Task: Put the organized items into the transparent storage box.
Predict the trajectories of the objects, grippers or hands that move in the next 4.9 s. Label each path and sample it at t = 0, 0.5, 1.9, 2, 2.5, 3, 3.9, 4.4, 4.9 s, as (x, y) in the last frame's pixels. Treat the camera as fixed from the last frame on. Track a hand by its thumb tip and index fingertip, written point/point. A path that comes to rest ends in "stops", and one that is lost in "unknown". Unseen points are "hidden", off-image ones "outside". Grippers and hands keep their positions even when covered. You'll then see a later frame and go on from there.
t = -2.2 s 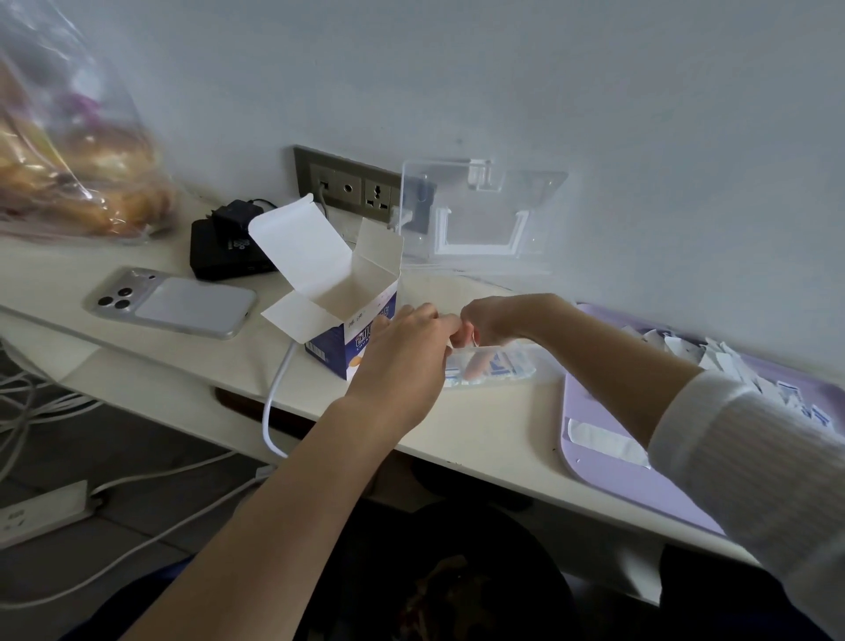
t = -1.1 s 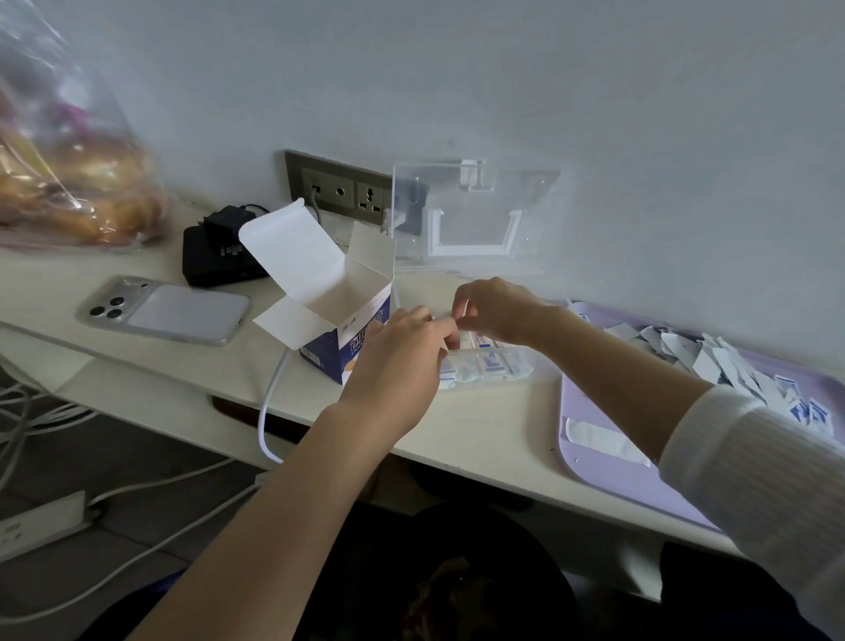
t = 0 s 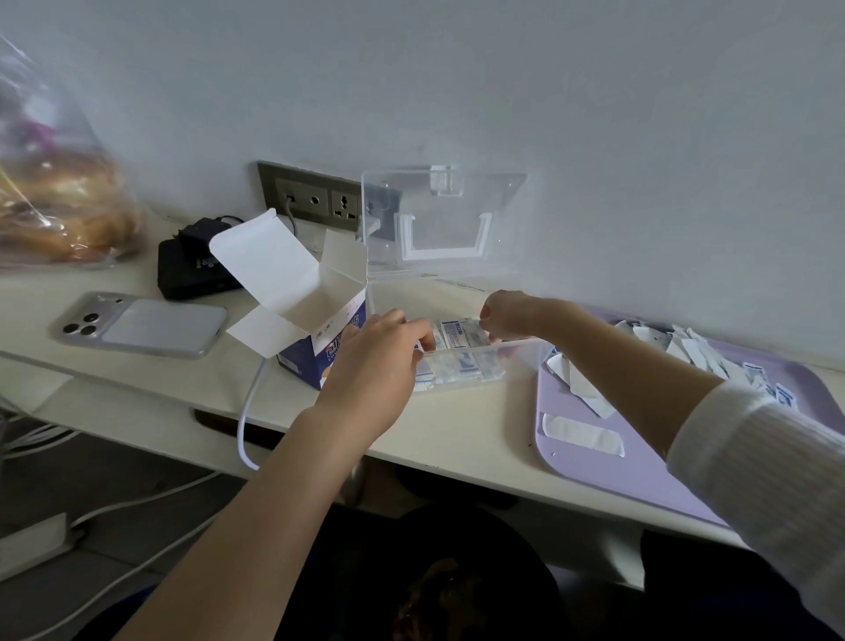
small stack of patterned wrapped bandages: (584, 386) (584, 386) (581, 391) (582, 393) (586, 401) (599, 368) (590, 387) (625, 408) (607, 409)
left hand: (417, 337)/(435, 338) (418, 334)/(438, 333) (569, 427)/(564, 399) (569, 428)/(558, 404) (570, 433)/(565, 418) (556, 377)/(544, 381) (597, 371)/(595, 394) (623, 400)/(617, 413) (621, 417)/(614, 391)
right hand: (487, 320)/(488, 335) (494, 303)/(491, 314) (590, 417)/(583, 370) (593, 418)/(585, 379) (609, 410)/(627, 411) (653, 371)/(656, 380) (581, 416)/(589, 366) (643, 415)/(641, 363) (632, 412)/(622, 403)

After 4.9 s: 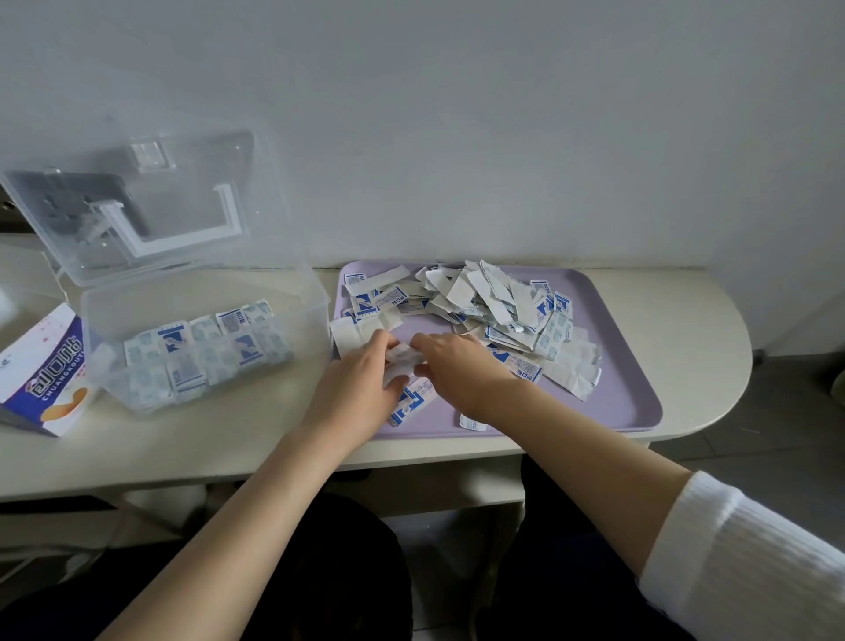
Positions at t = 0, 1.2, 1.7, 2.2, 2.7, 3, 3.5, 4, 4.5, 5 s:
small stack of patterned wrapped bandages: (401, 359) (387, 369) (387, 362) (375, 348) (302, 375) (261, 388) (210, 352) (253, 276) (261, 314) (263, 318)
left hand: (405, 365)/(398, 341) (366, 384)/(376, 362) (363, 374)/(369, 362) (340, 357)/(347, 371) (274, 364)/(273, 363) (227, 369)/(234, 367) (191, 336)/(205, 328) (218, 344)/(219, 326) (189, 333)/(213, 321) (188, 336)/(211, 321)
right hand: (420, 356)/(414, 350) (410, 367)/(391, 351) (401, 363)/(393, 358) (394, 343)/(377, 342) (345, 390)/(332, 403) (293, 383)/(279, 367) (232, 355)/(233, 362) (264, 265)/(266, 266) (278, 308)/(273, 306) (296, 313)/(292, 326)

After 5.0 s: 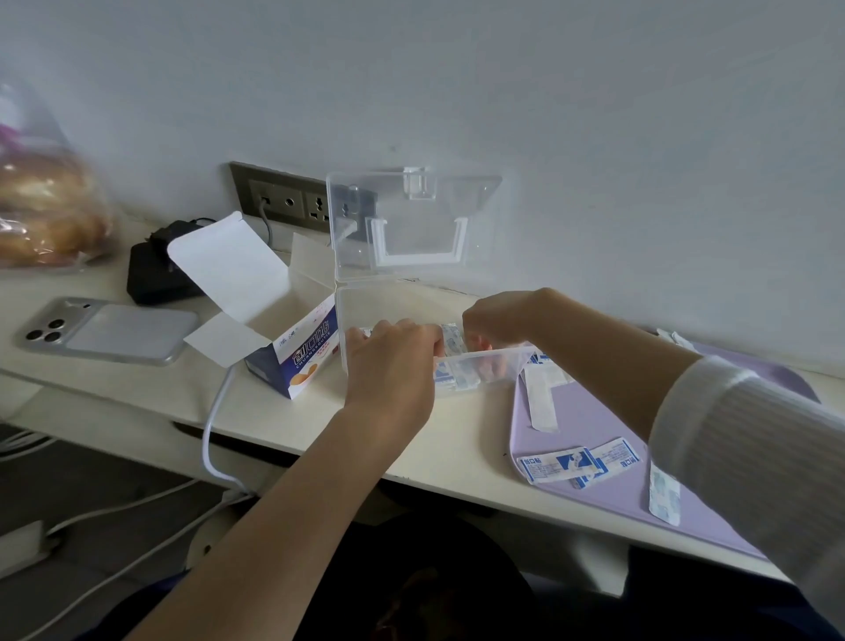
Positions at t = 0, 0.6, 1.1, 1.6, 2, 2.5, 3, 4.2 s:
small stack of patterned wrapped bandages: (459, 340) (482, 354) stops
small stack of white wrapped bandages: (540, 398) (540, 398) (540, 398) (540, 398) (546, 389) (543, 388) (601, 445) (617, 422)
left hand: (420, 346)/(439, 337) (424, 345)/(440, 338) (483, 373)/(501, 368) (567, 449)/(531, 403) (583, 453)/(543, 404) (581, 460)/(550, 424) (568, 420)/(554, 389) (594, 407)/(591, 410)
right hand: (491, 343)/(479, 353) (492, 329)/(461, 347) (557, 317)/(545, 305) (522, 400)/(560, 351) (530, 408)/(553, 392) (561, 398)/(560, 380) (633, 434)/(639, 414) (625, 425)/(646, 387)

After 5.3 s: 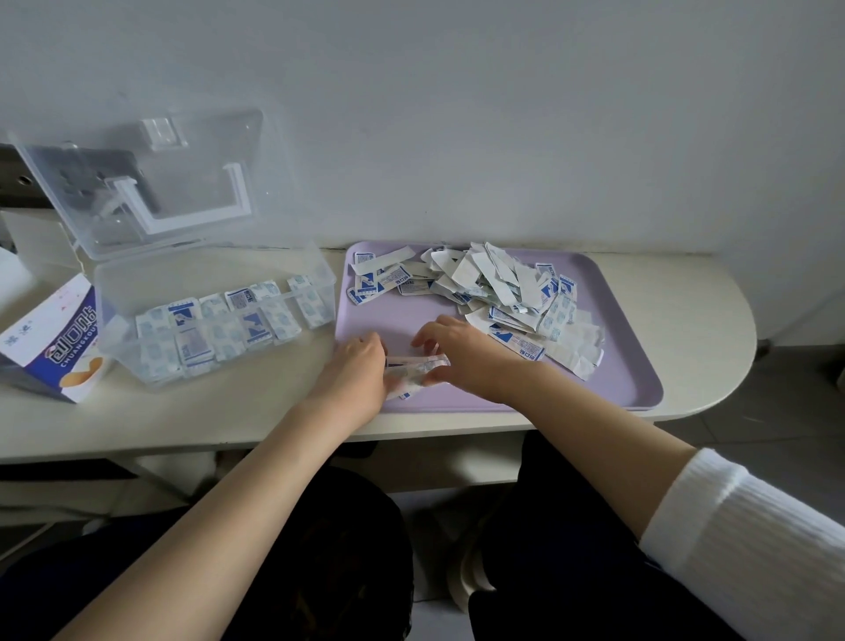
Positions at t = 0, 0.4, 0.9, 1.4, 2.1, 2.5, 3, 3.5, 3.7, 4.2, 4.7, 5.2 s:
small stack of white wrapped bandages: (415, 370) (414, 369) (416, 368) (416, 354) (401, 360) (402, 356) (380, 352) (330, 338) (299, 346) (229, 353) (222, 346) (218, 253)
left hand: (401, 372)/(380, 351) (404, 381)/(386, 358) (405, 382)/(397, 376) (403, 366)/(400, 347) (383, 370)/(386, 348) (395, 367)/(383, 352) (351, 358)/(359, 358) (304, 357)/(311, 356) (273, 352)/(288, 355) (221, 342)/(223, 329) (226, 319)/(216, 310) (147, 331)/(152, 313)
right hand: (421, 376)/(412, 343) (417, 377)/(410, 348) (415, 376)/(410, 345) (418, 358)/(418, 338) (408, 361)/(400, 342) (413, 357)/(404, 343) (390, 350)/(381, 354) (338, 333)/(320, 336) (323, 326)/(303, 338) (249, 347)/(269, 379) (228, 345)/(231, 363) (232, 253)/(252, 268)

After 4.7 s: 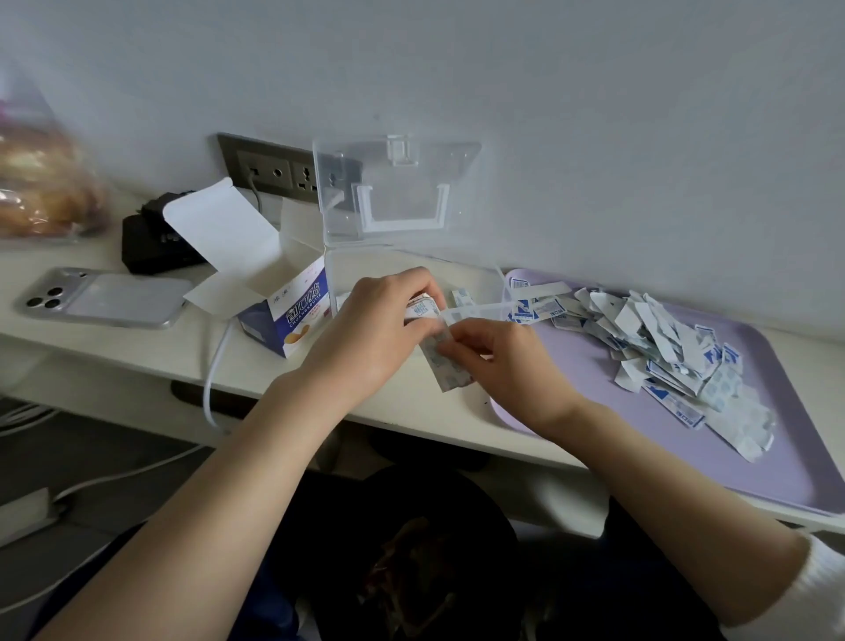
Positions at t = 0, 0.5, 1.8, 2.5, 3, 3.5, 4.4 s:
small stack of white wrapped bandages: (438, 342) (427, 259) (398, 317) hidden hidden hidden hidden
bunch of wrapped adhesive bandages: hidden (640, 318) (640, 318) (640, 318) (632, 318) (602, 322) (587, 310)
left hand: (447, 320)/(444, 311) (368, 313)/(370, 299) (353, 306)/(362, 304) (430, 348)/(440, 327) (525, 396)/(536, 379) (544, 389)/(547, 371) (552, 350)/(531, 304)
right hand: (438, 342)/(441, 358) (440, 262)/(448, 277) (395, 313)/(410, 306) (535, 303)/(527, 285) (613, 347)/(631, 315) (616, 330)/(606, 335) (609, 309)/(598, 324)

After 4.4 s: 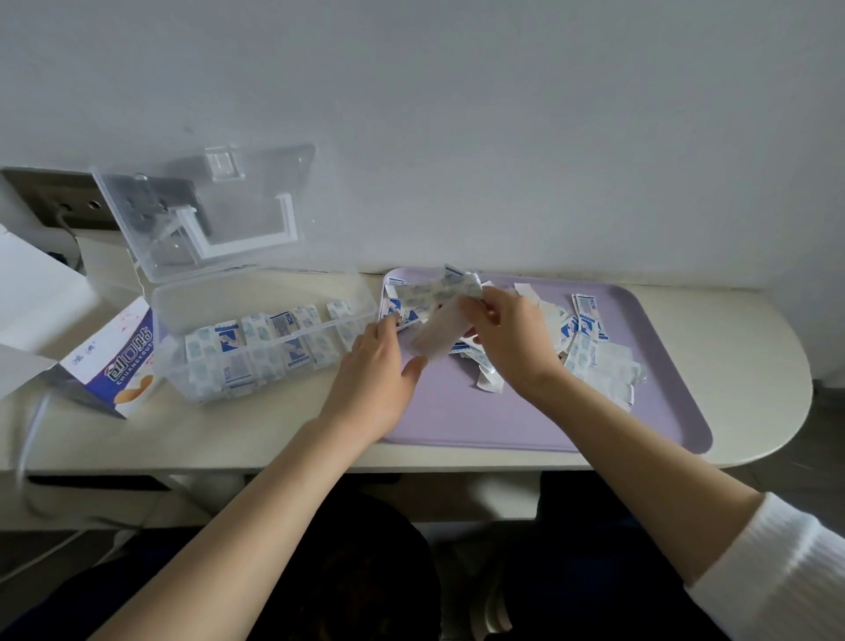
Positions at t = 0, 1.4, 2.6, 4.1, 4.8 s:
bunch of wrapped adhesive bandages: (441, 307) (438, 366) (430, 381) (341, 408) (249, 397)
left hand: (421, 352)/(396, 307) (406, 364)/(418, 360) (407, 382)/(408, 365) (332, 399)/(329, 412) (245, 368)/(246, 365)
right hand: (468, 300)/(460, 317) (452, 363)/(451, 345) (447, 373)/(439, 371) (375, 403)/(385, 422) (271, 380)/(270, 382)

